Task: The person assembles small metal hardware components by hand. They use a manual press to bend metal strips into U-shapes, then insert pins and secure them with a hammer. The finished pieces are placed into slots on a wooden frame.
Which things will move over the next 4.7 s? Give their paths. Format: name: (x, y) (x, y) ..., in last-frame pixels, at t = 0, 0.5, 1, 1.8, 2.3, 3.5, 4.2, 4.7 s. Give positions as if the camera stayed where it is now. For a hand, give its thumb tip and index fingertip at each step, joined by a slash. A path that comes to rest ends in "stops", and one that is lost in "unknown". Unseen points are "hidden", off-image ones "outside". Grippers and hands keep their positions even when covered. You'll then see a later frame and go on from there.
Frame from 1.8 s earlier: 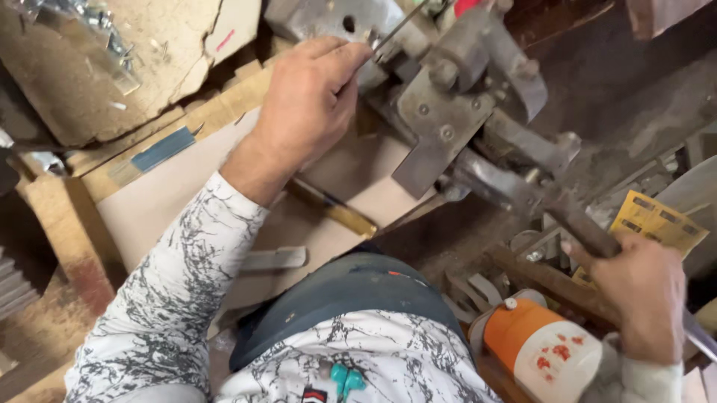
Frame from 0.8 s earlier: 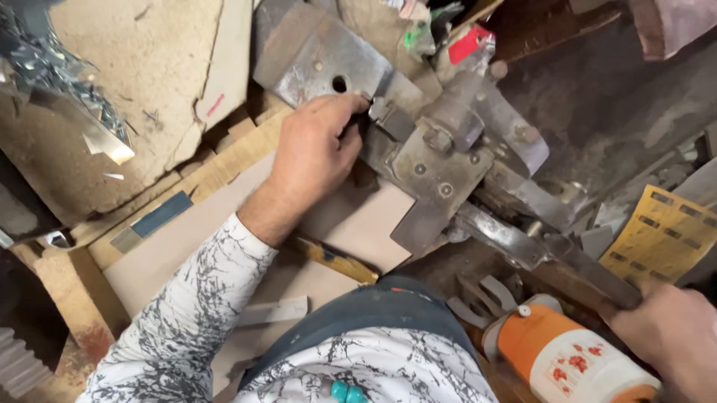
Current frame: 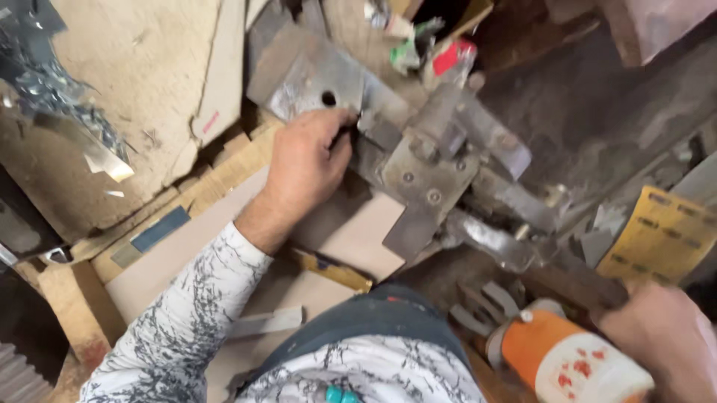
bent steel strip: (358, 101) (360, 90) (362, 81) (357, 118) (232, 354) (263, 296) (328, 191) (356, 95)
notched grey plywood block: (261, 324) (261, 324) (261, 324) (261, 324) (261, 324) (288, 329) (279, 301) (279, 301)
long steel press lever: (611, 296) (601, 291) (618, 311) (600, 297) hidden (620, 386) (620, 386) (624, 277)
left hand: (353, 136)/(358, 116) (350, 134)/(353, 118) (359, 134)/(362, 121) (349, 129)/(358, 119) (201, 370)/(229, 360) (293, 338)/(282, 307) (314, 224)/(308, 203) (330, 126)/(348, 111)
right hand: (598, 305)/(627, 296) (594, 314)/(618, 303) (596, 317)/(617, 303) (588, 312)/(603, 296) (465, 330)/(481, 320) (304, 376)/(309, 342) (534, 279)/(592, 261) (594, 279)/(638, 287)

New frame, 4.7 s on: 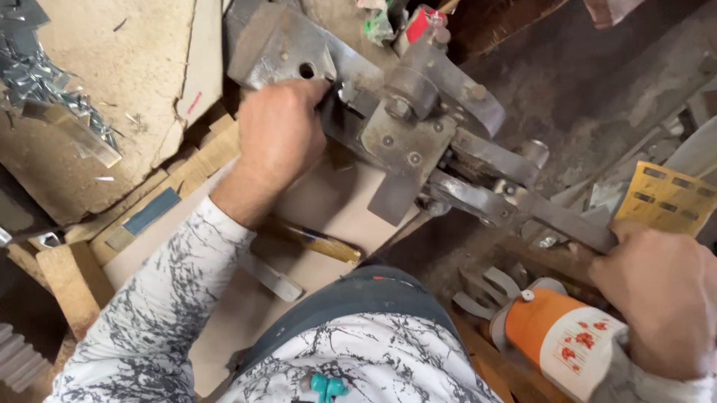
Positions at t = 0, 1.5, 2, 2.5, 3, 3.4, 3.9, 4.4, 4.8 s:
bent steel strip: (332, 81) (346, 106) (339, 106) (214, 253) (231, 261) (247, 258) (259, 274) (237, 274) (286, 295)
notched grey plywood block: (267, 275) (267, 275) (267, 275) (276, 266) (240, 262) (256, 266) (277, 278) (287, 285) (294, 275)
long steel press lever: (599, 240) (607, 272) (583, 243) (589, 266) hidden hidden hidden hidden hidden
left hand: (310, 111)/(326, 96) (307, 102)/(337, 97) (294, 114)/(340, 106) (208, 243)/(211, 210) (207, 251)/(214, 213) (226, 249)/(233, 210) (234, 258)/(244, 251) (247, 285)/(238, 258) (247, 309)/(253, 295)
right hand: (574, 246)/(618, 251) (584, 270)/(593, 256) (564, 254)/(588, 248) (302, 299)/(301, 255) (252, 303)/(254, 275) (267, 326)/(269, 285) (304, 314)/(297, 289) (327, 290)/(302, 283) (327, 270)/(294, 259)

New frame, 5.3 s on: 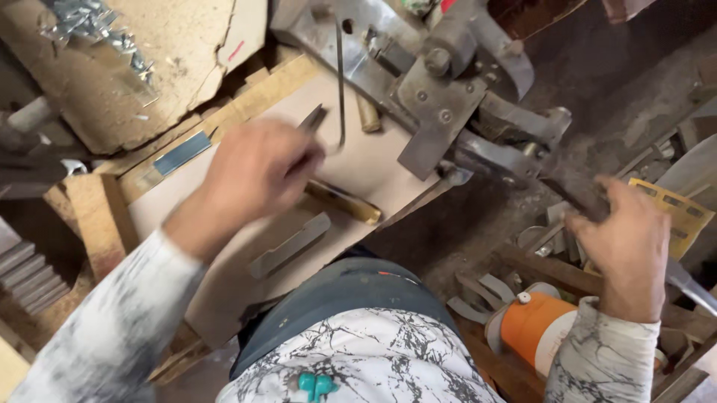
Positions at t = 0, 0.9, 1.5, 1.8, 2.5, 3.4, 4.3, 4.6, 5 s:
bent steel strip: (341, 101) (358, 25) (360, 14) (351, 17) (391, 26) (320, 278) (270, 287) (282, 281) (278, 254)
notched grey plywood block: (290, 246) (290, 246) (290, 246) (290, 246) (290, 246) (290, 246) (276, 276) (284, 272) (277, 248)
long steel press lever: (599, 210) (616, 229) (609, 231) (608, 233) (615, 252) (601, 207) stops
left hand: (312, 164)/(307, 159) (362, 65)/(362, 55) (360, 66)/(369, 49) (355, 73)/(363, 54) (348, 70)/(368, 55) (271, 338)/(273, 332) (259, 285)/(229, 254) (272, 274)/(240, 240) (273, 251)/(230, 210)
right hand: (566, 211)/(598, 183) (599, 238)/(617, 226) (600, 246)/(619, 233) (612, 253)/(620, 238) (602, 252)/(613, 237) (369, 270)/(365, 243) (308, 292)/(291, 273) (313, 288)/(297, 268) (314, 268)/(295, 244)

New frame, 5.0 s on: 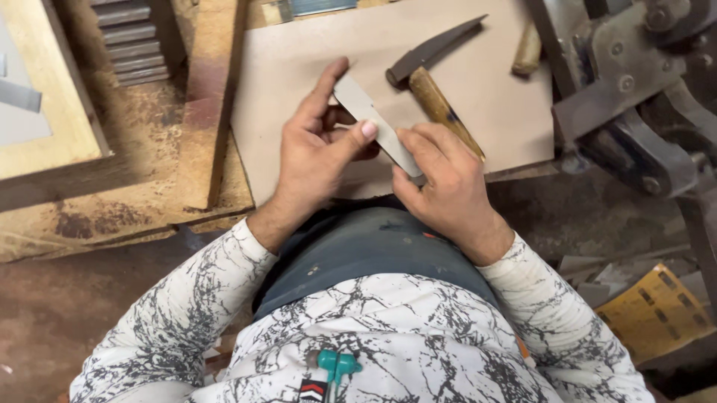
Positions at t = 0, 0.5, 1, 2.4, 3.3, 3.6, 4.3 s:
bent steel strip: (370, 134) (378, 122) (378, 131) outside outside outside (436, 147)
notched grey plywood block: (378, 127) (388, 111) (389, 122) (456, 79) stops
long steel press lever: (704, 246) hidden hidden (690, 252) (660, 258) (657, 260) outside
left hand: (368, 128)/(340, 63) (375, 114)/(343, 40) (375, 146)/(347, 56) outside outside outside (411, 151)/(434, 144)
right hand: (397, 168)/(400, 131) (412, 157)/(455, 111) (410, 159)/(448, 114) (671, 263)/(687, 261) (643, 279)/(656, 277) (646, 284)/(652, 277) (533, 167)/(557, 135)

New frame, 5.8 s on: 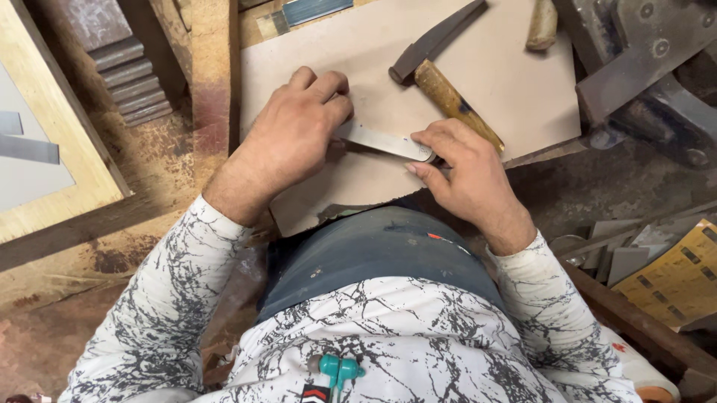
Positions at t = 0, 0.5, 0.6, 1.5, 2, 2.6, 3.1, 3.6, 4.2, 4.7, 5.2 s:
bent steel strip: (379, 151) (374, 152) (376, 153) (374, 168) (378, 161) (408, 187) (411, 195) (495, 116) outside outside outside
notched grey plywood block: (383, 141) (379, 141) (381, 143) (380, 159) (388, 152) (420, 179) (428, 189) (489, 116) outside outside outside
wooden-handled hammer: (448, 97) (448, 97) (448, 97) (448, 97) (448, 97) (448, 97) (448, 97) (482, 106) (601, 86) outside outside
left hand: (337, 139)/(348, 109) (331, 148)/(340, 112) (331, 147)/(341, 113) (337, 165)/(342, 134) (343, 162)/(351, 129) (354, 172)/(374, 151) (388, 190)/(406, 150) (483, 146)/(495, 98) outside outside outside
right hand: (411, 167)/(415, 135) (412, 170)/(425, 144) (412, 170)/(419, 141) (408, 174)/(419, 153) (415, 178)/(426, 152) (451, 209)/(467, 174) (443, 215)/(460, 180) (477, 132)/(502, 103) (631, 124)/outside outside outside

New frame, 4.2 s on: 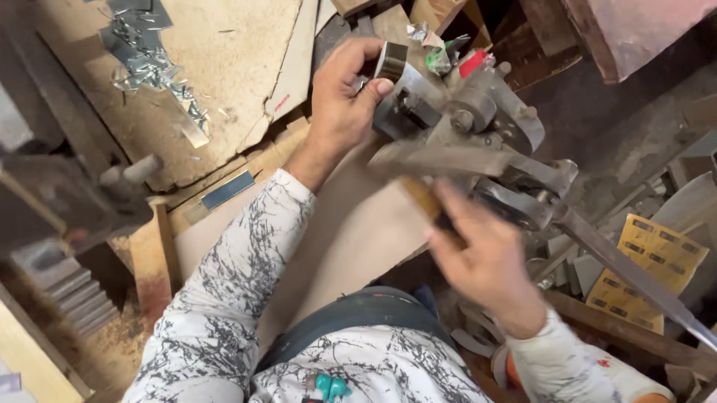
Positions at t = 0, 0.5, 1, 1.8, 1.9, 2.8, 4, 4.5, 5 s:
bent steel strip: (393, 63) (388, 72) (389, 72) (228, 275) (223, 283) (274, 302) outside outside outside
notched grey plywood block: (380, 62) (375, 75) (376, 75) (253, 286) (246, 295) (279, 294) outside outside outside
wooden-handled hammer: (423, 199) (468, 121) (456, 102) (364, 220) (363, 217) (388, 194) (388, 194) hidden hidden
left hand: (387, 85)/(384, 54) (388, 82)/(379, 52) (387, 91)/(378, 61) (308, 296)/(307, 289) (305, 303)/(306, 284) (269, 299)/(234, 267) outside outside outside
right hand: (435, 233)/(447, 186) (453, 129)/(460, 59) (466, 139)/(464, 67) (355, 265)/(349, 224) (354, 265)/(343, 233) (311, 323)/(303, 294) outside outside outside

